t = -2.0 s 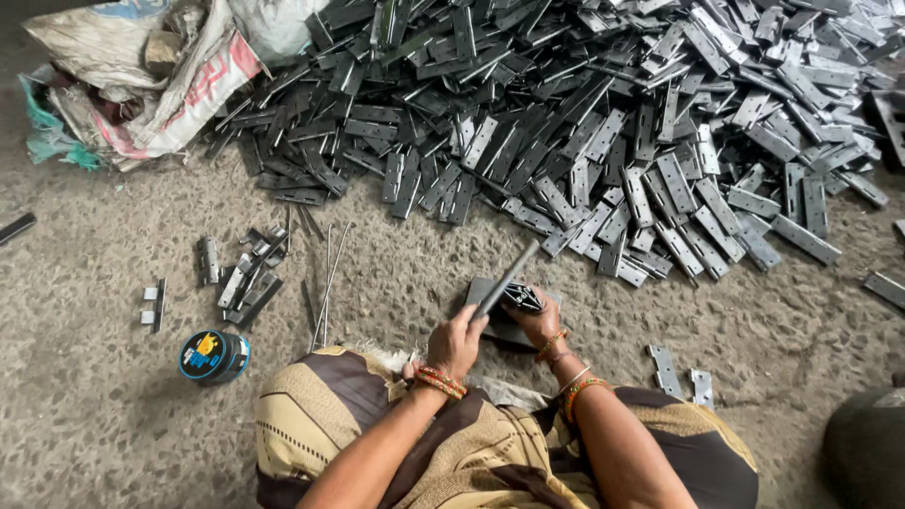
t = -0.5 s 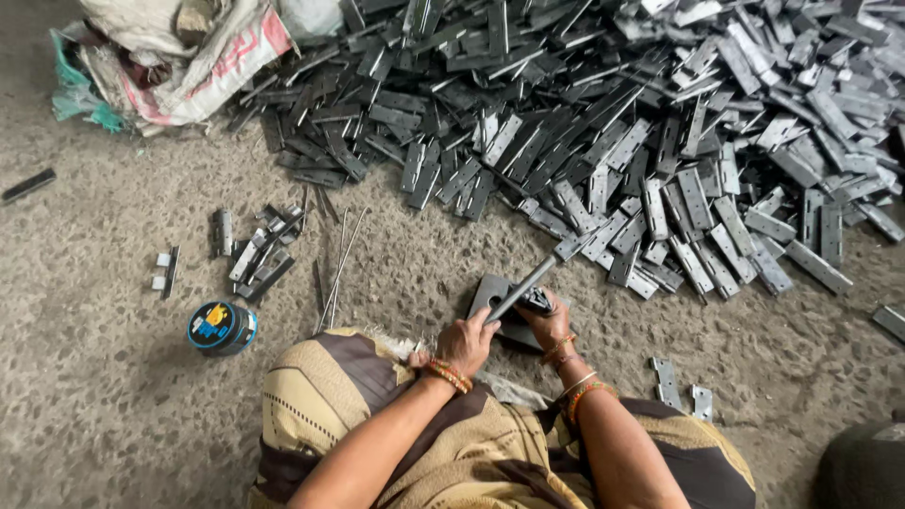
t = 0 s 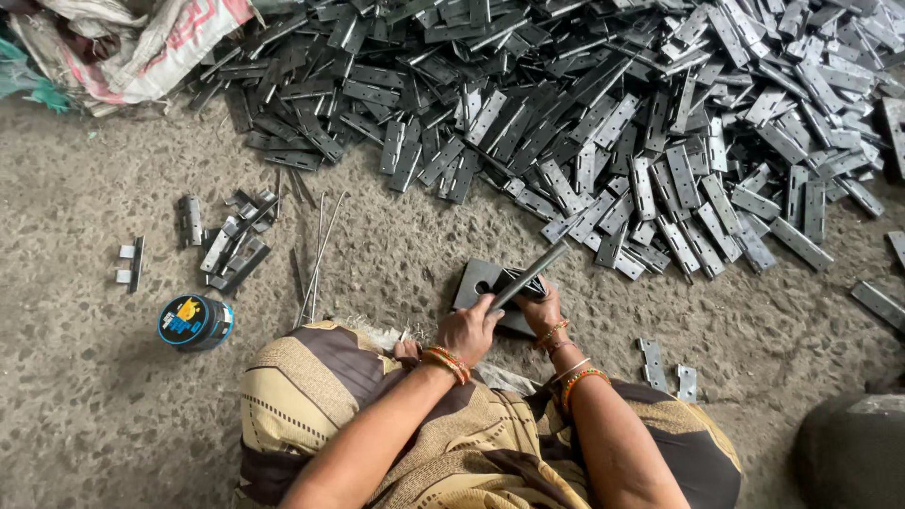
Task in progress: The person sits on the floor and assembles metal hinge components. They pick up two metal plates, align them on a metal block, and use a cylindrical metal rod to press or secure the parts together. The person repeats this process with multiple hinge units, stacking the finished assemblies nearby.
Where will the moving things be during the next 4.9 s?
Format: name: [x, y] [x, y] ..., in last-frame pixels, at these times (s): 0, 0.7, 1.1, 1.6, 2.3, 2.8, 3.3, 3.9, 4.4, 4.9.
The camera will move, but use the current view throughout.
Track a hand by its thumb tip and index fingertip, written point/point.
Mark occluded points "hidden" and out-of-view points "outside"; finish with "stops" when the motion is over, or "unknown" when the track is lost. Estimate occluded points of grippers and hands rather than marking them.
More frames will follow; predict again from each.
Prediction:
cylindrical metal rod: [526, 277] [532, 281] [518, 252] [509, 267] [462, 265] [475, 250] [475, 249] [468, 269] [474, 228] [474, 228]
stack of metal hinges: [527, 286] [525, 283] [525, 282] [525, 283] [554, 281] [605, 267] outside hidden hidden hidden
left hand: [501, 306]/[495, 292] [505, 306]/[496, 301] [490, 300]/[485, 286] [482, 295]/[475, 299] [459, 284]/[451, 286] [480, 288]/[474, 281] [489, 298]/[483, 289] [491, 322]/[485, 315] [510, 282]/[509, 270] [565, 182]/[574, 170]
right hand: [508, 293]/[511, 279] [509, 291]/[512, 278] [508, 291]/[512, 275] [511, 292]/[517, 278] [548, 278]/[553, 271] [620, 266]/[615, 263] outside outside [594, 252]/[595, 246] [580, 253]/[582, 247]

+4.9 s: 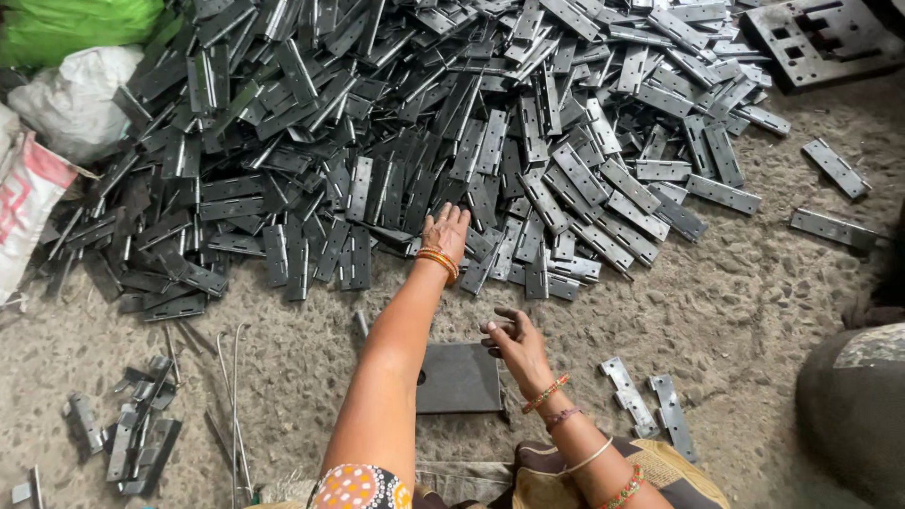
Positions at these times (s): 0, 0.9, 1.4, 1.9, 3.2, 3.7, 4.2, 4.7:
steel hinge: [448, 202] [405, 317] [405, 336] [448, 356] [442, 380] [439, 372] stops
steel hinge: [481, 262] [481, 262] [481, 262] [481, 262] [464, 258] [443, 286] [334, 287] [387, 346]
left hand: [457, 230]/[462, 213] [407, 311]/[406, 315] [399, 356]/[382, 345] [450, 379]/[429, 366] [455, 286]/[438, 260] [440, 292]/[438, 291] [349, 318]/[338, 306] [382, 363]/[370, 356]
right hand: [491, 327]/[495, 312] [469, 340]/[473, 325] [462, 344]/[466, 329] [439, 344]/[445, 344] [456, 355]/[465, 334] [457, 364]/[454, 344] [450, 419]/[429, 382] [435, 398]/[435, 366]

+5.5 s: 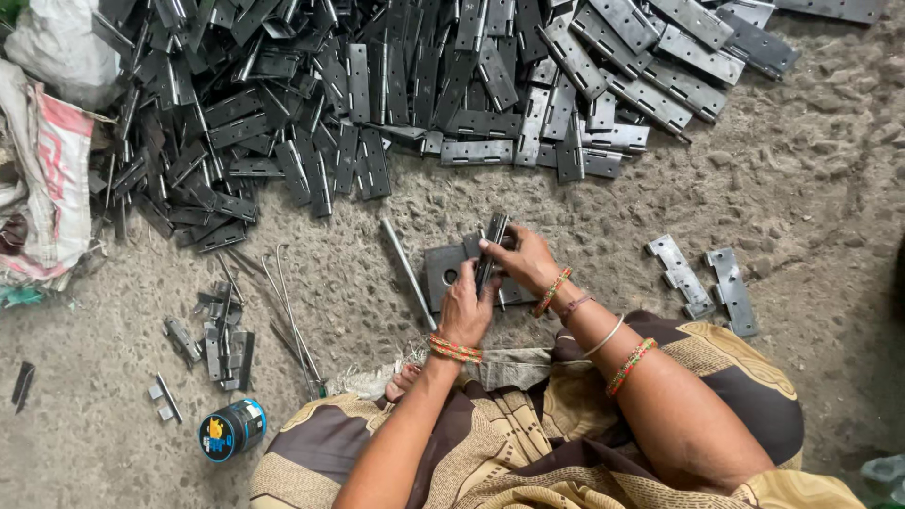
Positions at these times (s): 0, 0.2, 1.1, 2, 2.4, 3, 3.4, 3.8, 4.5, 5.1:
steel hinge: [502, 287] [502, 287] [503, 269] [503, 270] [502, 270] [501, 267] [498, 268] [491, 274] [484, 306] [484, 306]
steel hinge: [491, 250] [490, 242] [463, 269] [499, 265] [499, 265] [499, 263] [496, 263] [489, 269] [483, 302] [483, 302]
steel hinge: [477, 151] [477, 151] [477, 151] [477, 151] [498, 143] [456, 197] [300, 190] [428, 285] [401, 470] [462, 439]
left hand: [492, 279]/[477, 263] [483, 274]/[478, 264] [459, 278]/[457, 286] [476, 190]/[467, 165] [479, 168]/[476, 149] [451, 203]/[444, 200] [359, 201]/[349, 189] [445, 285]/[433, 280] [490, 333]/[487, 323] [533, 326]/[523, 321]
right hand: [482, 246]/[492, 242] [484, 248]/[488, 236] [507, 253]/[519, 229] [514, 245]/[526, 221] [519, 241]/[530, 216] [516, 237]/[525, 214] [514, 237]/[523, 213] [511, 248]/[517, 224] [494, 299]/[494, 287] [514, 302]/[519, 288]

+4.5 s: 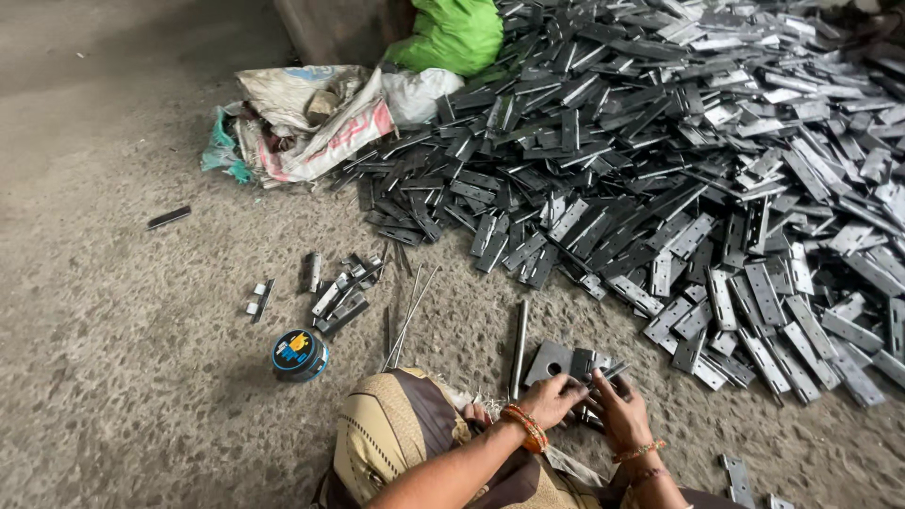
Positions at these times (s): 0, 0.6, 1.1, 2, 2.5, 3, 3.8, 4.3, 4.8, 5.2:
steel hinge: [601, 382] [625, 403] [600, 410] [569, 354] [615, 363] [636, 363] [640, 361] [627, 374] [624, 371] [622, 368]
steel hinge: hidden hidden hidden hidden hidden [605, 265] [580, 300] [576, 234] [574, 347] [599, 363]
left hand: [589, 393]/[578, 390] [611, 414]/[598, 410] [591, 413]/[589, 407] [571, 372]/[561, 371] [592, 377]/[587, 370] [612, 269]/[608, 281] [581, 302]/[580, 308] [574, 268]/[575, 263] [560, 368]/[555, 350] [594, 384]/[592, 383]
right hand: [601, 374]/[597, 371] [614, 385]/[618, 381] [614, 414]/[613, 417] [622, 393]/[634, 386] [621, 393]/[636, 386] [620, 395]/[637, 383] [624, 389]/[639, 378] [621, 396]/[631, 383] [627, 394]/[633, 381] [625, 374]/[626, 373]

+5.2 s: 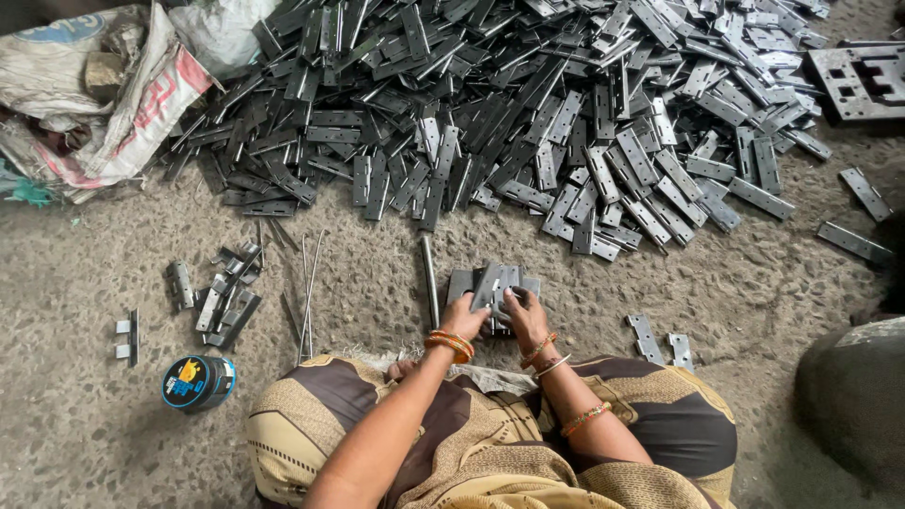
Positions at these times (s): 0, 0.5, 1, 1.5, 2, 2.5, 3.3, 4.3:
steel hinge: [485, 288] [521, 293] [524, 297] [501, 303] [448, 296] [481, 291] [547, 300] [503, 294]
left hand: [486, 310]/[484, 309] [509, 323]/[500, 306] [509, 327]/[499, 291] [484, 301]/[489, 294] [440, 299]/[433, 293] [470, 301]/[469, 297] [535, 331]/[532, 318] [495, 302]/[487, 280]
right hand: [509, 291]/[511, 288] [527, 292]/[509, 295] [529, 294]/[521, 297] [529, 293]/[518, 291] [551, 289]/[540, 292] [553, 291]/[549, 303] [533, 294]/[544, 313] [492, 305]/[508, 284]

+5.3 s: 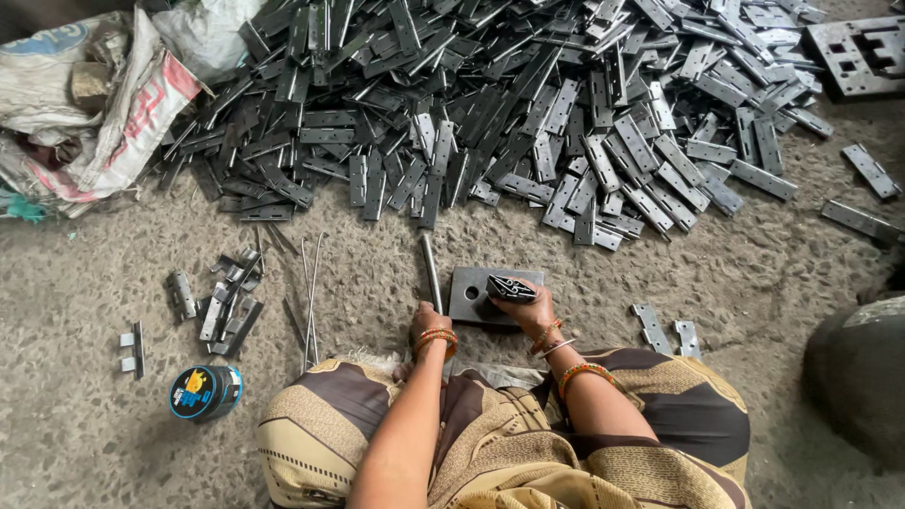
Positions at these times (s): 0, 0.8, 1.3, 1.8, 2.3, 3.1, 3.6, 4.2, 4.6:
cylindrical metal rod: [431, 276] [420, 275] [311, 166] [521, 290] [104, 196] [222, 190] [523, 282] [349, 283] [491, 280]
left hand: [436, 317]/[431, 311] [436, 291]/[431, 303] [383, 230]/[394, 218] [498, 315]/[487, 312] [224, 251]/[272, 207] [339, 273]/[358, 242] [498, 319]/[488, 316] [450, 292]/[451, 272] [475, 307]/[472, 309]

